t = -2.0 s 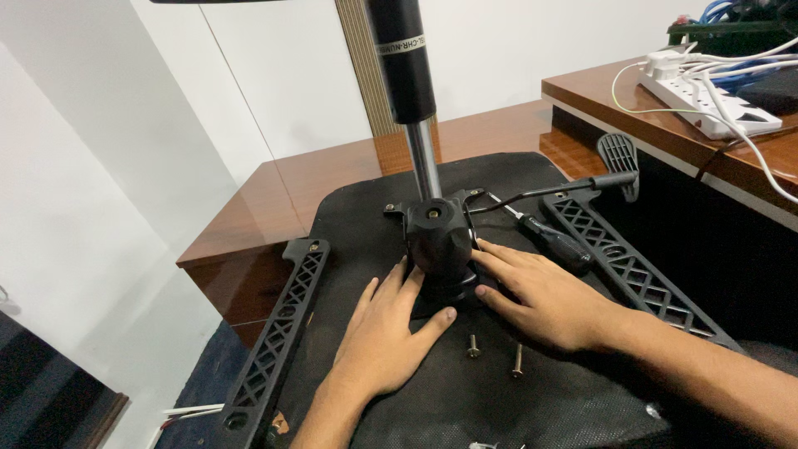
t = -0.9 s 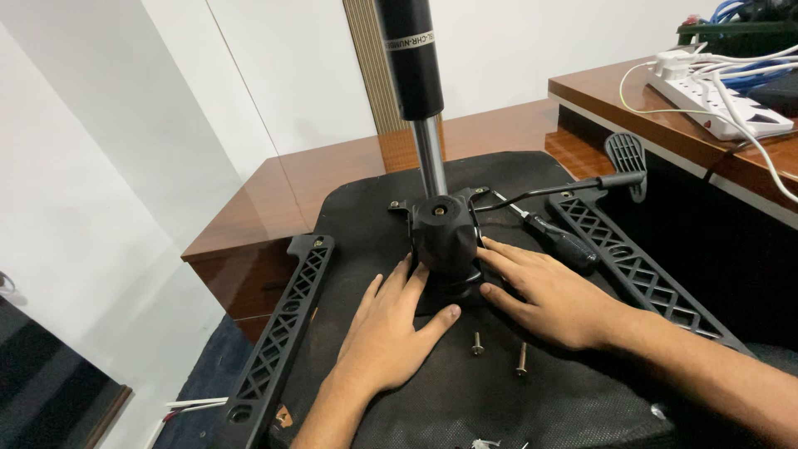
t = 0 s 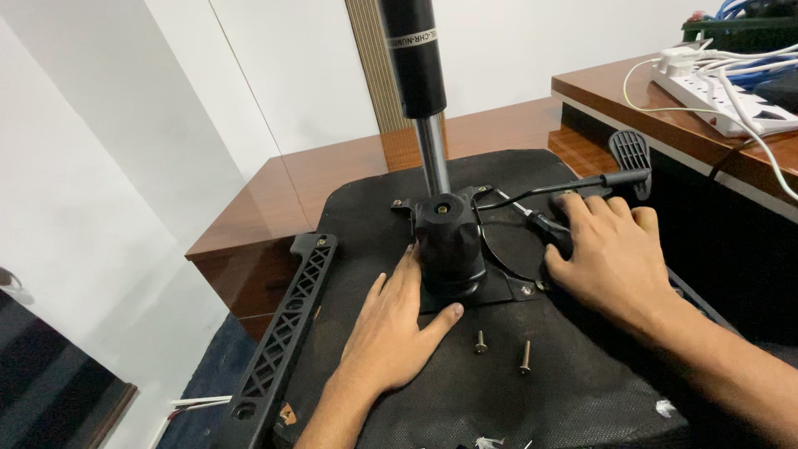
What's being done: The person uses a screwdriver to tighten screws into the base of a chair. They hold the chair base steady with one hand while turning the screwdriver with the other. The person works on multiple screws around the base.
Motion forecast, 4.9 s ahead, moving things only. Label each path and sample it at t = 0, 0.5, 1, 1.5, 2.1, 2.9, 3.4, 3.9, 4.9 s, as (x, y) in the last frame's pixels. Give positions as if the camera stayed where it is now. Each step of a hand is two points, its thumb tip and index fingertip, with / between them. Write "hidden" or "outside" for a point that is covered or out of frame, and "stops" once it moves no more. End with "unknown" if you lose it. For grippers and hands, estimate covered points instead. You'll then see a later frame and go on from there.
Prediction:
black-handled screwdriver: (546, 226) (552, 216) (590, 202) (596, 204) (587, 208) (574, 208) stops
left hand: (459, 307)/(412, 242) (465, 300)/(403, 214) (463, 295)/(392, 228) (482, 301)/(410, 230) (462, 273)/(428, 240) (461, 303)/(428, 245) (462, 306)/(427, 245) (462, 304)/(425, 249) (488, 322)/(423, 261)
right hand: (549, 250)/(565, 203) (558, 220)/(578, 187) (619, 184)/(663, 168) (633, 159)/(667, 161) (611, 173)/(657, 161) (600, 178)/(624, 166) (615, 167)/(630, 181) (609, 174)/(626, 166) (627, 180)/(624, 176)

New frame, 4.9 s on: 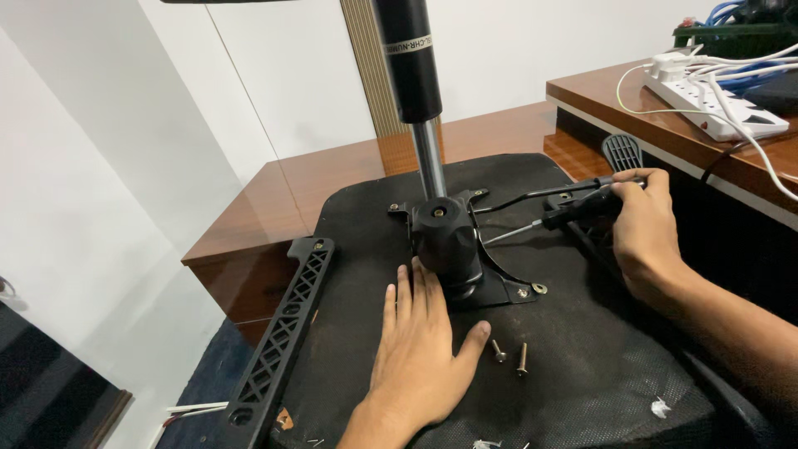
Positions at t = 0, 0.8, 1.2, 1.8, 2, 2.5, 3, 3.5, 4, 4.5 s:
left hand: (485, 326)/(420, 265) (480, 228)/(477, 181) (483, 239)/(473, 184) (481, 238)/(469, 204) (481, 239)/(469, 188) (482, 242)/(465, 200) stops
right hand: (622, 184)/(620, 180) (624, 192)/(617, 173) (609, 175)/(619, 185) (610, 173)/(620, 183) (630, 175)/(621, 174) (616, 178)/(616, 186) (613, 184)/(612, 170) (625, 176)/(610, 171) (625, 186)/(610, 174) (621, 182)/(614, 174)

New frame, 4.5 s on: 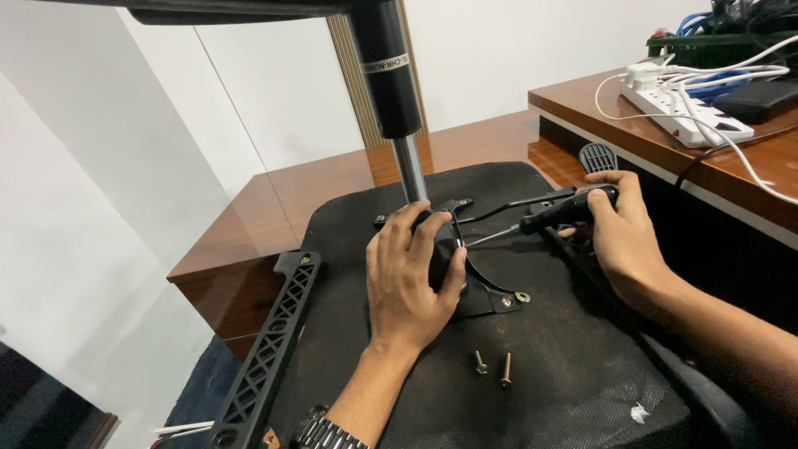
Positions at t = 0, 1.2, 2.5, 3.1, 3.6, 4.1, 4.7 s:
right hand: (596, 190)/(590, 183) (600, 182)/(597, 199) (595, 200)/(583, 192) (598, 201)/(584, 190) (582, 193)/(583, 202) (575, 193)/(579, 201) (571, 192)/(572, 201)

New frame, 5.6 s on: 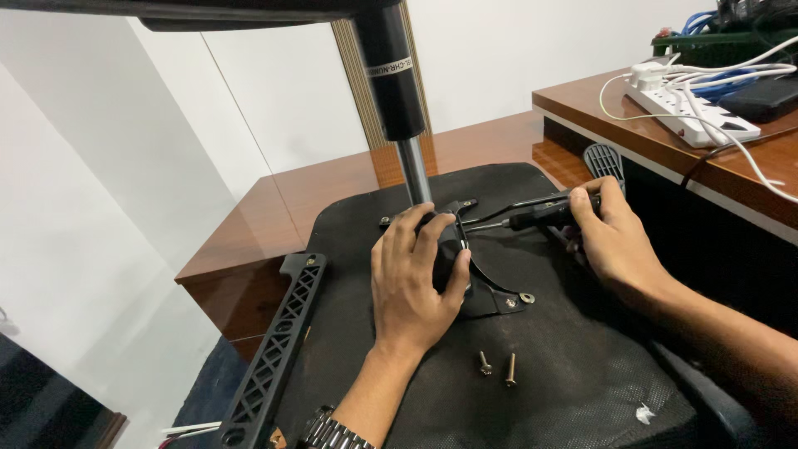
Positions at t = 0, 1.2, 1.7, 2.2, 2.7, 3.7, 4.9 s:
right hand: (579, 199)/(577, 208) (578, 200)/(587, 192) (595, 198)/(591, 183) (603, 192)/(594, 193) (594, 188)/(592, 199) (594, 201)/(590, 185) (593, 197)/(593, 184)

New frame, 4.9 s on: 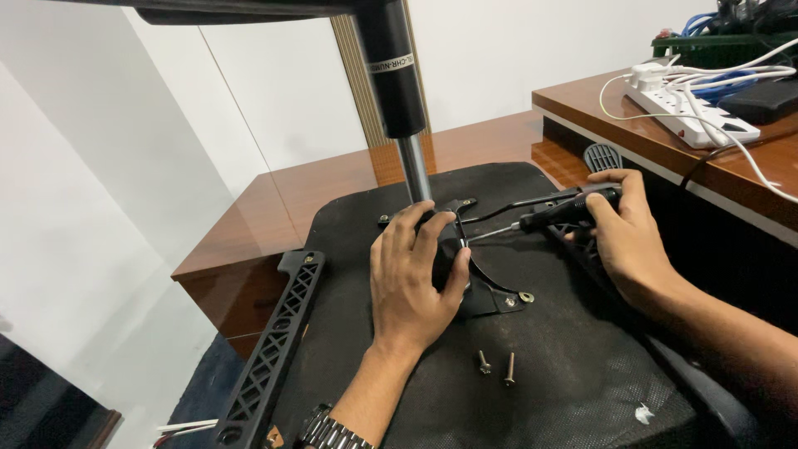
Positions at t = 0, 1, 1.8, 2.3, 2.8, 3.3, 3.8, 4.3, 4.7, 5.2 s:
black-handled screwdriver: (546, 217) (545, 220) (539, 218) (538, 217) (536, 216) (534, 215) (532, 217) (523, 221) stops
right hand: (594, 197)/(593, 184) (593, 200)/(585, 191) (586, 196)/(576, 185) (581, 197)/(579, 193) (578, 197)/(579, 195) (570, 200)/(575, 197) (565, 203)/(568, 202) (534, 234)/(543, 209) (535, 236)/(549, 206) (546, 229)/(566, 210)

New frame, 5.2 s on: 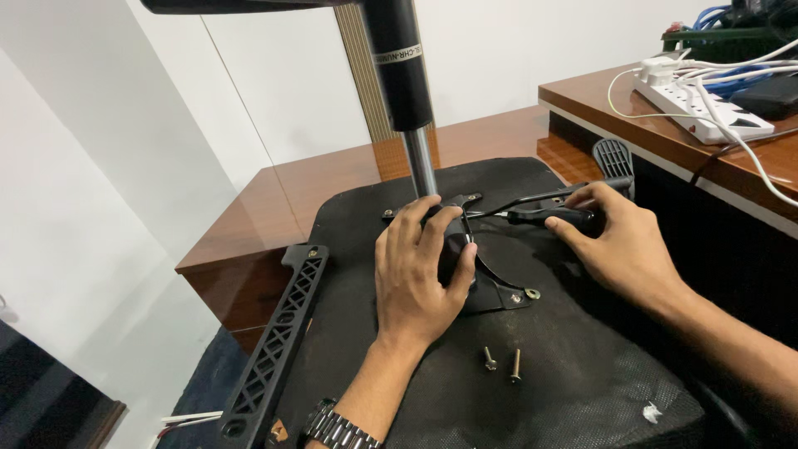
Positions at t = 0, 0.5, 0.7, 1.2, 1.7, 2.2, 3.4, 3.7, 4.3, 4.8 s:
right hand: (555, 227)/(576, 208) (567, 229)/(577, 199) (566, 227)/(577, 205) (566, 206)/(573, 209) (560, 231)/(579, 203) (555, 214)/(564, 225) (569, 212)/(574, 213) (583, 226)/(586, 204) (596, 206)/(593, 193) (586, 200)/(602, 193)

